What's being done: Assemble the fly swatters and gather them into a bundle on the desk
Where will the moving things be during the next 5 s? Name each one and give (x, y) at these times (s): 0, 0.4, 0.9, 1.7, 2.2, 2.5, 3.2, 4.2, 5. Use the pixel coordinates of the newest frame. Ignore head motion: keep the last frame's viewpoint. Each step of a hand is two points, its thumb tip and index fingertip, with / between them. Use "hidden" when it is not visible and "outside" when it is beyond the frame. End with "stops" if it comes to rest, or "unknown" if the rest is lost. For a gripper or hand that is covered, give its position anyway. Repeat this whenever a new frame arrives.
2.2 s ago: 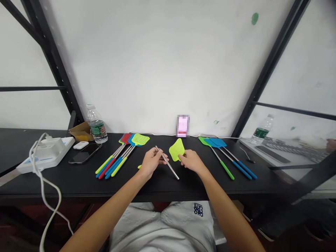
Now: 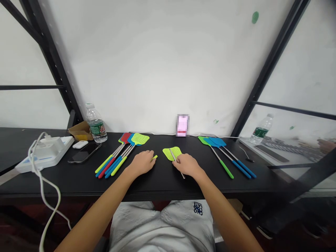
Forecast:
telescopic metal rod: (177, 163) (177, 163) (177, 163) (177, 163) (177, 163) (177, 163) (177, 163) hidden (179, 148)
yellow-green handle grip: (155, 157) (155, 157) (155, 157) (155, 157) (155, 157) (155, 157) (155, 157) (168, 161) (166, 160)
left hand: (155, 159)/(152, 160) (155, 158)/(152, 160) (156, 159)/(152, 160) (156, 158)/(152, 160) (156, 158)/(151, 160) (156, 158)/(151, 161) (156, 159)/(152, 160) (170, 161)/(167, 166) (170, 159)/(169, 165)

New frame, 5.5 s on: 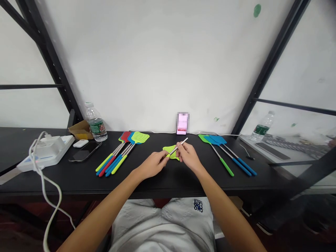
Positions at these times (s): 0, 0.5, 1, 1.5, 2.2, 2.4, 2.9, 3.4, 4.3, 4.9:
yellow-green swatter head: (172, 152) (172, 152) (172, 152) (172, 152) (175, 163) (183, 150) (201, 131) stops
telescopic metal rod: (178, 147) (176, 149) (177, 148) (168, 143) (167, 143) (168, 143) (176, 145) stops
yellow-green handle grip: (165, 157) (164, 157) (164, 158) (160, 152) (161, 154) (161, 155) (162, 156) hidden hidden hidden
left hand: (169, 157)/(167, 162) (167, 157)/(166, 160) (169, 158)/(168, 161) (163, 153)/(160, 158) (161, 153)/(159, 158) (162, 153)/(160, 157) (167, 155)/(163, 161) stops
right hand: (178, 143)/(176, 151) (174, 148)/(176, 154) (178, 142)/(178, 151) (174, 158)/(177, 157) (175, 168)/(182, 160) (180, 152)/(181, 152) (201, 133)/(199, 138) (201, 133)/(199, 140) (199, 133)/(197, 139) (196, 134)/(195, 142)

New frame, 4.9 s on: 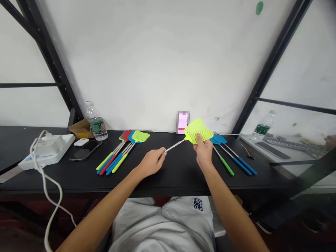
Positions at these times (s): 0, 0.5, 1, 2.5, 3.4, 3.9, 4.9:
yellow-green swatter head: (198, 131) (201, 130) hidden (210, 131) (204, 131) (198, 131) (143, 136)
telescopic metal rod: (175, 146) (177, 146) (181, 146) (181, 146) (176, 147) (174, 146) (136, 146)
left hand: (166, 154)/(163, 159) (169, 155)/(167, 161) (169, 156)/(165, 161) (168, 156)/(166, 161) (168, 155)/(168, 158) (166, 153)/(164, 157) (133, 153)/(131, 151)
right hand: (196, 133)/(195, 141) (187, 137)/(186, 144) unknown

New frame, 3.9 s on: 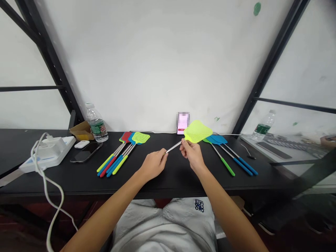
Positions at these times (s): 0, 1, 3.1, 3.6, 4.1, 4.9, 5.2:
yellow-green swatter head: (197, 132) (143, 137) (146, 137) (147, 138) (147, 138) (143, 137) (142, 137)
telescopic metal rod: (174, 147) (136, 148) (139, 148) (139, 148) (139, 148) (134, 147) (133, 147)
green swatter head: hidden (203, 138) (201, 133) (204, 128) (208, 107) (199, 110) (198, 111)
metal swatter handle with green grip: (223, 160) (216, 159) (217, 154) (217, 151) (203, 143) (200, 146) (200, 146)
left hand: (166, 154)/(165, 158) (133, 154)/(131, 153) (137, 150)/(131, 151) (137, 150)/(131, 151) (137, 151)/(131, 151) (133, 151)/(123, 144) (133, 151)/(119, 148)
right hand: (182, 139)/(180, 145) (213, 155)/(215, 154) (212, 148)/(211, 152) (213, 144)/(213, 148) (204, 132)/(202, 140) (198, 135)/(199, 143) (199, 135)/(199, 143)

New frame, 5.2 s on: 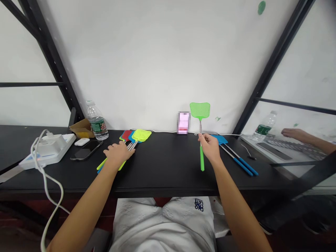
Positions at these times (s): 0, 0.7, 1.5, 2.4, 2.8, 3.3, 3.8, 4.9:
yellow-green swatter head: (143, 135) (135, 134) (138, 134) (142, 135) stops
green swatter head: (200, 110) (200, 110) (199, 110) (211, 122) (210, 129) (211, 129) (208, 129) (205, 127)
metal swatter handle with green grip: (202, 146) (201, 146) (201, 146) (179, 152) (177, 150) (178, 151) (176, 151) (175, 150)
left hand: (134, 149)/(120, 146) (130, 148)/(119, 145) (132, 148)/(119, 145) (165, 152)/(160, 148) (174, 155)/(172, 162) (173, 156)/(170, 162) stops
right hand: (200, 135)/(200, 142) (200, 135)/(200, 143) (199, 135)/(199, 142) (184, 140)/(184, 146) (188, 137)/(185, 145) (192, 134)/(188, 143) (189, 136)/(183, 145) (195, 134)/(189, 140)

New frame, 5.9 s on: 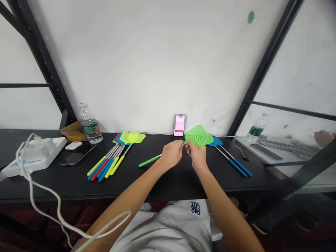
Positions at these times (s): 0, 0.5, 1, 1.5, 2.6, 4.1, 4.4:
metal swatter handle with green grip: (161, 155) (154, 155) (157, 155) (156, 155) (158, 155) (172, 154) (170, 153)
left hand: (183, 145)/(183, 148) (176, 142)/(175, 147) (178, 146)/(178, 148) (177, 145)/(178, 147) (178, 146)/(180, 148) (168, 159)/(167, 162) (166, 158)/(166, 162)

